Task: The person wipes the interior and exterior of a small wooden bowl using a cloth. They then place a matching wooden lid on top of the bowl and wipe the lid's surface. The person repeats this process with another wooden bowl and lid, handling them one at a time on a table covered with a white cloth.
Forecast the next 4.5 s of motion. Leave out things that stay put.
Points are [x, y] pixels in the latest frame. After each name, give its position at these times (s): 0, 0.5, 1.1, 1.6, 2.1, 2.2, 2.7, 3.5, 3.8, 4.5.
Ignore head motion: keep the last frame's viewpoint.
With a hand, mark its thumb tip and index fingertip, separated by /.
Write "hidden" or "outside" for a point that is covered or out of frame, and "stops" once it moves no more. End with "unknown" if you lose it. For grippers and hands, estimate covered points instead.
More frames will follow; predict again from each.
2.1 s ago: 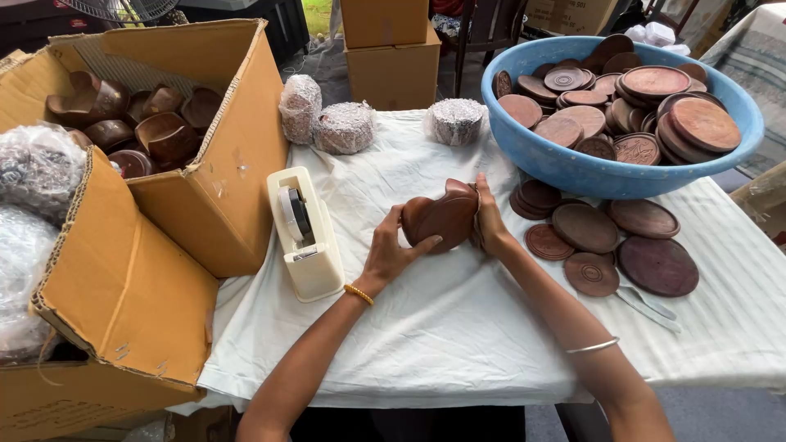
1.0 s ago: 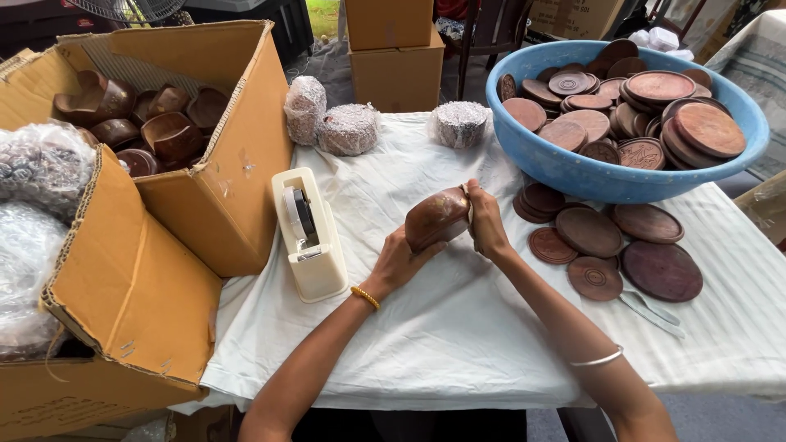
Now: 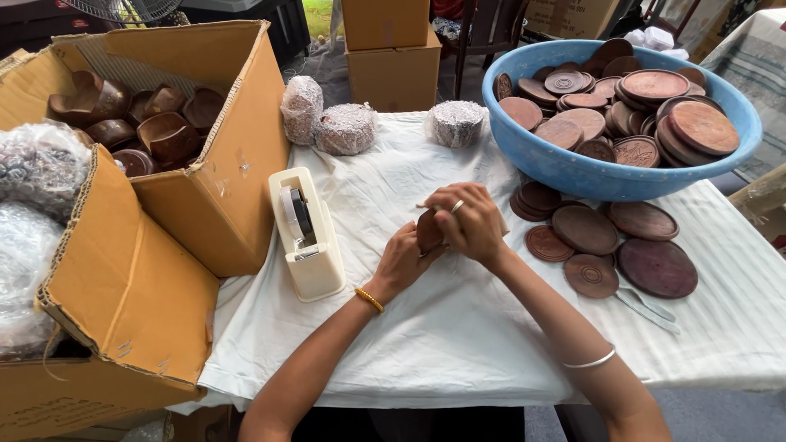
small dark wooden bowl: [437, 228] [434, 223] [433, 225] [431, 220] [437, 215] [437, 214] [434, 216] [417, 214] [432, 223] [423, 197]
small beige wiping cloth: [459, 214] [446, 198] [433, 211] [466, 213] [457, 194] [465, 205] [459, 212] [433, 200] [435, 181] [387, 204]
left hand: [445, 251]/[436, 242] [444, 247]/[435, 224] [441, 248]/[436, 234] [442, 243]/[401, 188] [439, 236]/[413, 193] [437, 234]/[410, 194] [433, 234]/[404, 197] [425, 228]/[402, 217] [418, 221]/[410, 232] [387, 204]/[403, 196]
right hand: [437, 211]/[430, 202] [466, 196]/[449, 188] [442, 202]/[432, 195] [477, 180]/[447, 198] [476, 181]/[457, 180] [481, 183]/[455, 194] [467, 190]/[460, 200] [445, 209]/[439, 193] [453, 201]/[449, 179] [400, 228]/[386, 216]

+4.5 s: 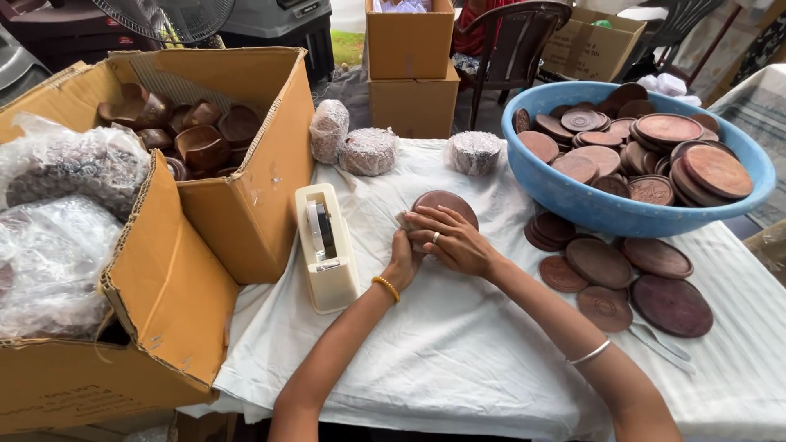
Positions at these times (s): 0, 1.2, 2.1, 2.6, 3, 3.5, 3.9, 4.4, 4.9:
small beige wiping cloth: [411, 222] [444, 216] [439, 221] [449, 230] [483, 207] [434, 214] [444, 203] [460, 205] [445, 206]
left hand: [407, 223]/[424, 217] [422, 218]/[438, 214] [415, 215]/[433, 219] [413, 214]/[433, 217] [436, 221]/[442, 216] [420, 219]/[428, 212] [418, 214]/[430, 212] [423, 217]/[432, 212] [426, 220]/[435, 214]
right hand: [423, 247]/[410, 234] [454, 221]/[444, 191] [445, 234]/[437, 199] [452, 225]/[444, 196] [486, 195]/[491, 187] [442, 244]/[438, 204] [444, 237]/[444, 200] [461, 214]/[476, 181] [442, 233]/[444, 199]

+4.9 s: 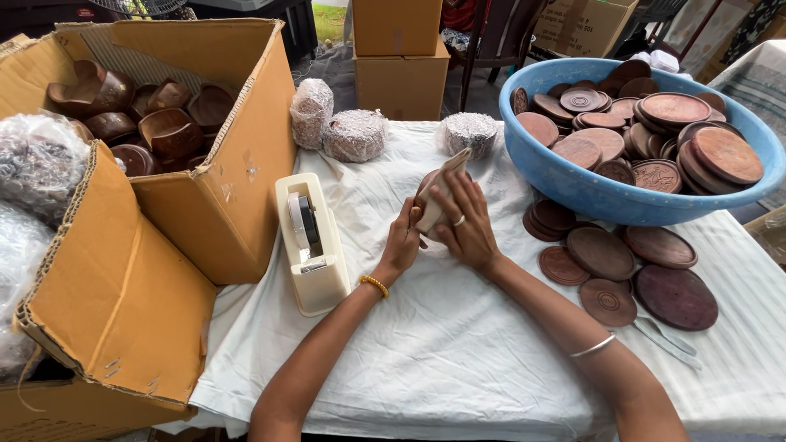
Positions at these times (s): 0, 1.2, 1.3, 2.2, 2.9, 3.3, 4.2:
small dark wooden bowl: [437, 204] [435, 201] [434, 199] [439, 202] [440, 205] [439, 203] [446, 220]
small beige wiping cloth: [438, 194] [456, 191] [453, 188] [460, 193] [439, 195] [461, 194] [447, 191]
left hand: [418, 209]/[427, 202] [415, 204]/[426, 199] [411, 203]/[423, 197] [421, 207]/[427, 201] [425, 215]/[427, 200] [421, 209]/[426, 205] [435, 219]/[434, 209]
right hand: [435, 223]/[436, 187] [453, 200]/[465, 163] [453, 199]/[464, 165] [463, 192]/[469, 162] [434, 226]/[431, 195] [463, 194]/[467, 165] [457, 182]/[439, 184]

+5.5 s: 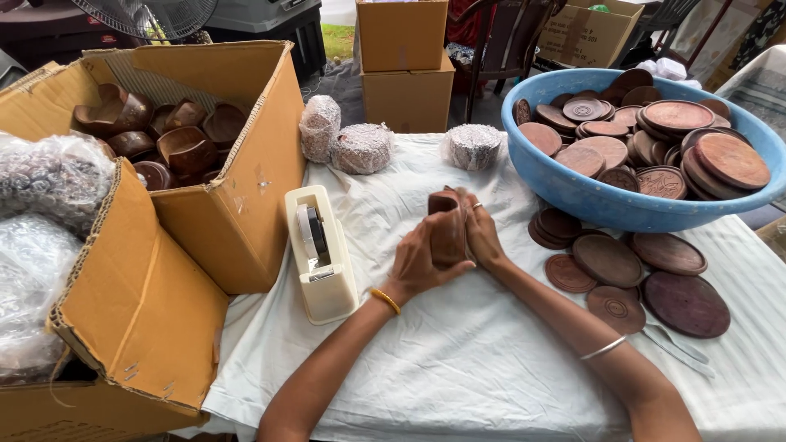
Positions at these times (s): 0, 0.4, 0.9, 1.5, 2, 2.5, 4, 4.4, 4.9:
small beige wiping cloth: hidden [435, 188] [480, 226] [412, 234] [466, 224] [464, 230] [429, 202] [456, 222] [455, 221]
left hand: [470, 266]/[445, 215] [447, 267]/[445, 223] [443, 267]/[455, 225] [436, 258]/[427, 257] [447, 247]/[436, 239] [448, 246]/[427, 209] [441, 261]/[429, 244] [448, 254]/[429, 241] [414, 219]/[415, 238]
right hand: [468, 198]/[447, 201] [445, 210]/[433, 205] [474, 184]/[447, 199] [406, 242]/[418, 223] [463, 180]/[452, 196] [451, 191]/[467, 215] [409, 244]/[412, 229] [449, 190]/[443, 190] [463, 203]/[462, 187]

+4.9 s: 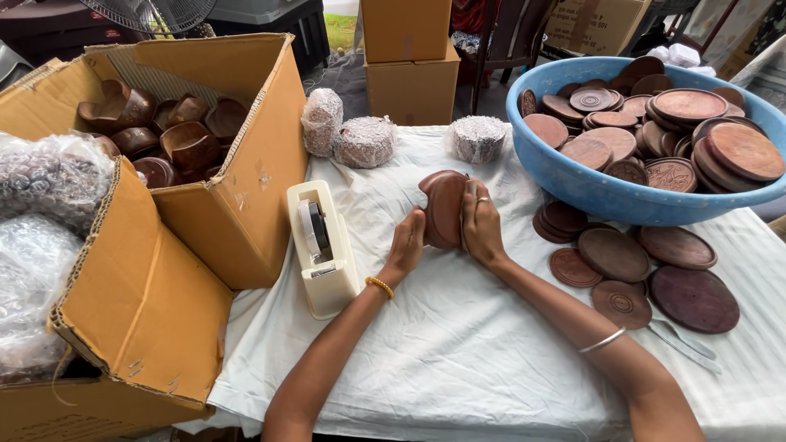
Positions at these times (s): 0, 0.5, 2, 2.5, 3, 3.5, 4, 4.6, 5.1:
small dark wooden bowl: [445, 210] [451, 212] [463, 219] [453, 212] [456, 211] [455, 210] [451, 208] stops
small beige wiping cloth: [463, 211] [438, 201] [492, 206] [443, 230] [448, 205] [460, 200] [455, 217] [454, 192] [458, 221]
left hand: [421, 210]/[422, 229] [415, 215]/[430, 220] [444, 220]/[430, 219] [430, 211]/[414, 198] [441, 218]/[425, 186] [436, 218]/[427, 183] [437, 217]/[422, 183] [442, 221]/[430, 184] [440, 219]/[420, 182]
right hand: [471, 193]/[470, 178] [422, 233]/[412, 203] [508, 186]/[476, 196] [441, 232]/[448, 217] [457, 226]/[447, 206] [454, 226]/[439, 219] [460, 229]/[458, 215] [468, 215]/[456, 201] [460, 231]/[451, 214]

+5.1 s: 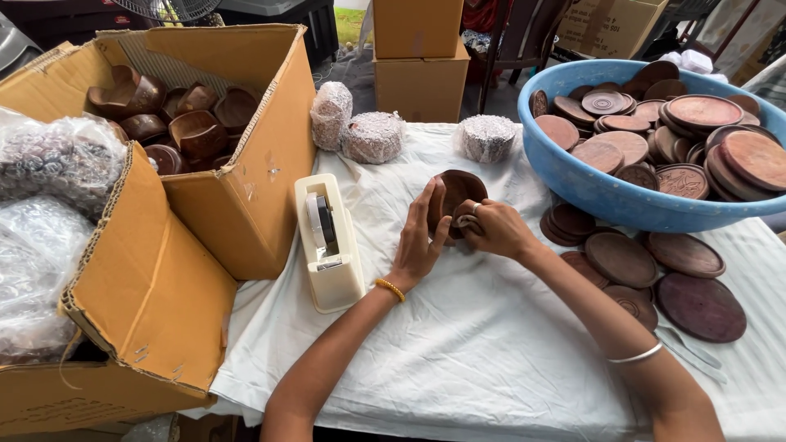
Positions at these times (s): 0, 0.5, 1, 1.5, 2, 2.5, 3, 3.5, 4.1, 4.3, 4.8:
small dark wooden bowl: [458, 204] [468, 206] [465, 203] [465, 213] [470, 210] [465, 205] [473, 207] stops
small beige wiping cloth: [465, 220] [470, 184] [468, 228] [468, 171] [478, 181] [481, 215] [466, 201] [455, 210] [446, 221] [442, 231] [446, 221]
left hand: [448, 217]/[430, 179] [462, 233]/[450, 185] [457, 227]/[439, 181] [465, 238]/[451, 189] [466, 239]/[453, 188] [463, 230]/[438, 182] [475, 249]/[446, 187] [466, 248]/[436, 185] [462, 247]/[431, 183] [459, 246]/[428, 180] [465, 250]/[457, 201]
right hand: [468, 230]/[459, 212] [492, 208]/[476, 195] [472, 233]/[470, 220] [466, 203]/[463, 170] [488, 181]/[482, 161] [488, 209]/[504, 218] [463, 206]/[472, 198] [446, 222]/[462, 213] [437, 229]/[453, 204] [440, 242]/[449, 222] [441, 230]/[456, 208]

